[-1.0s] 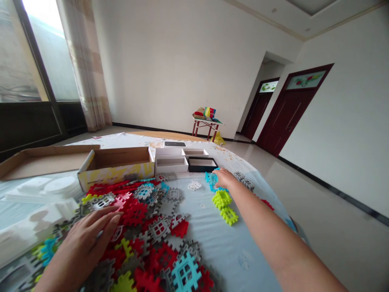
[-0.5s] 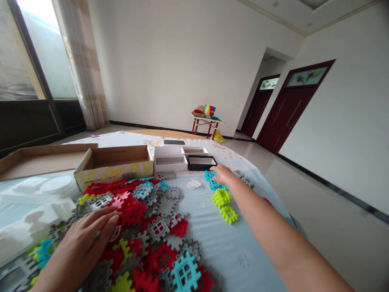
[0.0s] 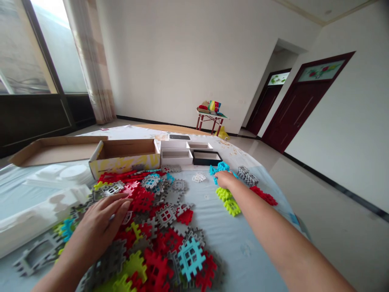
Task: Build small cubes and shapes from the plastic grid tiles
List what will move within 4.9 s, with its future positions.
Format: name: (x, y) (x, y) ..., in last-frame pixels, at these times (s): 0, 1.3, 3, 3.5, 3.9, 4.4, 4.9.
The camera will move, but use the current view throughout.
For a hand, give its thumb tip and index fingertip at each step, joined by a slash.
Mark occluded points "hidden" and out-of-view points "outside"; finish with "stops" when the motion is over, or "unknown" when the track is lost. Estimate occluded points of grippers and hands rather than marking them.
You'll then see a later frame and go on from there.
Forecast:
gray triangle tile: hidden (191, 208) (260, 174) (263, 179) (263, 183) stops
right hand: (219, 180)/(214, 178) (197, 208)/(190, 207) (253, 175)/(254, 170) (262, 183)/(262, 179) (268, 173)/(265, 170) (188, 206)/(180, 201) (178, 223)/(171, 220)

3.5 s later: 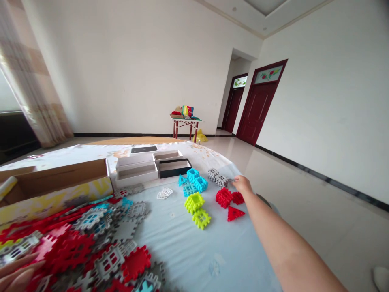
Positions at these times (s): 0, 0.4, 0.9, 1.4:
gray tile with white window: (109, 262) (109, 262) (109, 262) (118, 267)
right hand: (234, 183)/(233, 179) (235, 173)/(232, 170) (138, 243)/(127, 240) (125, 272)/(115, 270)

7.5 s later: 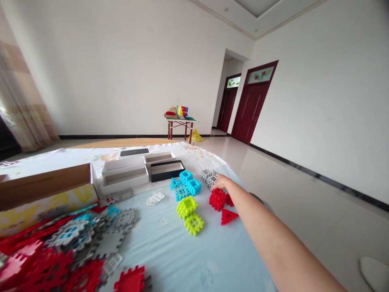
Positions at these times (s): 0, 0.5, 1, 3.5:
right hand: (211, 192)/(214, 179) (212, 190)/(216, 181) (197, 198)/(197, 186) (217, 199)/(214, 192)

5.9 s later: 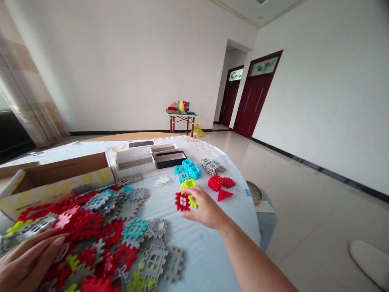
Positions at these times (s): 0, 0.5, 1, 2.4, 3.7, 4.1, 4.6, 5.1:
blue square window tile: (135, 230) (135, 230) (135, 230) (152, 216) hidden (177, 174) (181, 176) (185, 177)
red square window tile: (183, 201) (233, 177) (229, 183) stops
gray square frame tile: (157, 229) (157, 229) (157, 229) (157, 229) (157, 229) (157, 229) (157, 229) (123, 241)
right hand: (184, 216)/(183, 192) (229, 179)/(234, 174) (203, 178)/(202, 175) (160, 210)/(157, 202) (161, 193)/(159, 185) (175, 179)/(173, 174) (180, 175)/(178, 174) (168, 232)/(152, 225)

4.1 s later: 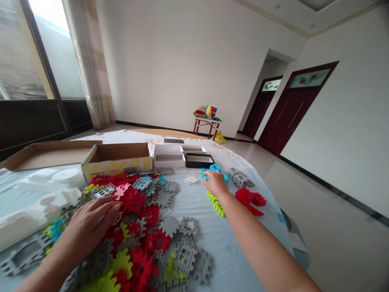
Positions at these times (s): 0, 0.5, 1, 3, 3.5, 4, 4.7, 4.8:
gray square frame tile: (188, 226) (188, 226) (189, 225) (253, 174) (253, 173) hidden hidden hidden
heap of mixed plastic tiles: (134, 235) (134, 235) (134, 235) (134, 235) (134, 235) (134, 235) (131, 251) (131, 250)
right hand: (205, 179)/(203, 175) (208, 177)/(206, 176) (198, 229)/(184, 217) (249, 179)/(252, 170) (253, 176)/(255, 172) (212, 186)/(210, 180) outside outside

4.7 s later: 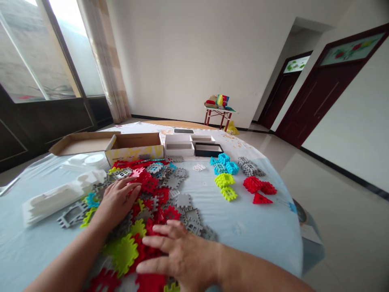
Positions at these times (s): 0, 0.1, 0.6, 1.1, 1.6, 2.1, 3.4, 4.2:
lime solid square tile: hidden hidden hidden hidden hidden (179, 196) (173, 207) (179, 218)
heap of mixed plastic tiles: (146, 221) (146, 220) (150, 209) (147, 208) (146, 204) (159, 205) (155, 204) (155, 204)
left hand: (139, 191)/(141, 186) (139, 191)/(141, 186) (141, 186)/(143, 182) (117, 172)/(119, 170) (127, 188)/(125, 180) (147, 187)/(147, 177) (140, 189)/(141, 184) (140, 190)/(142, 184)
right hand: outside/(143, 267) outside/(139, 283) (178, 225)/(170, 204) outside (153, 252)/(147, 244) (186, 204)/(172, 199) (173, 226)/(171, 202) (180, 227)/(181, 211)

